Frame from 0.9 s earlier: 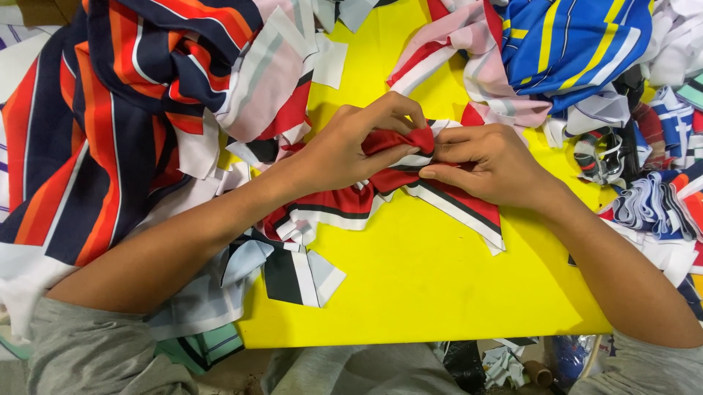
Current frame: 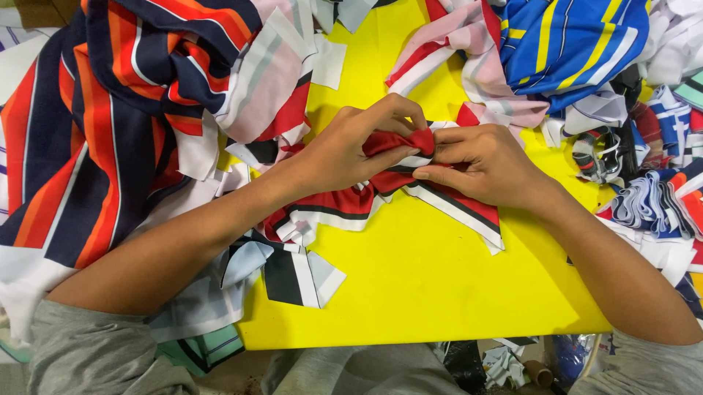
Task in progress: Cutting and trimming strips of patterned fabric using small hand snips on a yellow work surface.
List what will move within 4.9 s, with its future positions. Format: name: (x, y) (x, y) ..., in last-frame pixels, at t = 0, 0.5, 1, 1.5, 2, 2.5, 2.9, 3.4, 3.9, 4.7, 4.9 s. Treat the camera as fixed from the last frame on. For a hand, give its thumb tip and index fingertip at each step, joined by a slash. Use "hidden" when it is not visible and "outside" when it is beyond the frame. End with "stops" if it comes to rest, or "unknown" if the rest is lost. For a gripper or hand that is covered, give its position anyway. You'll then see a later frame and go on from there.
small hand snips: hidden hidden hidden hidden hidden hidden hidden (444, 169) (445, 171) (445, 169) (420, 168)
left hand: (413, 151)/(430, 123) (415, 150)/(431, 121) (415, 151)/(431, 121) (416, 150)/(430, 120) (416, 151)/(430, 121) (417, 151)/(431, 119) (416, 153)/(430, 121) (414, 152)/(423, 121) (415, 153)/(424, 123) (416, 149)/(422, 118) (413, 124)/(398, 88)
right hand: (419, 170)/(427, 177) (422, 169)/(422, 172) (422, 172)/(418, 171) (420, 174)/(419, 174) (413, 174)/(418, 178) (412, 175)/(417, 178) (413, 173)/(417, 179) (411, 174)/(418, 179) (408, 174)/(420, 181) (413, 175)/(417, 175) (416, 185)/(407, 158)

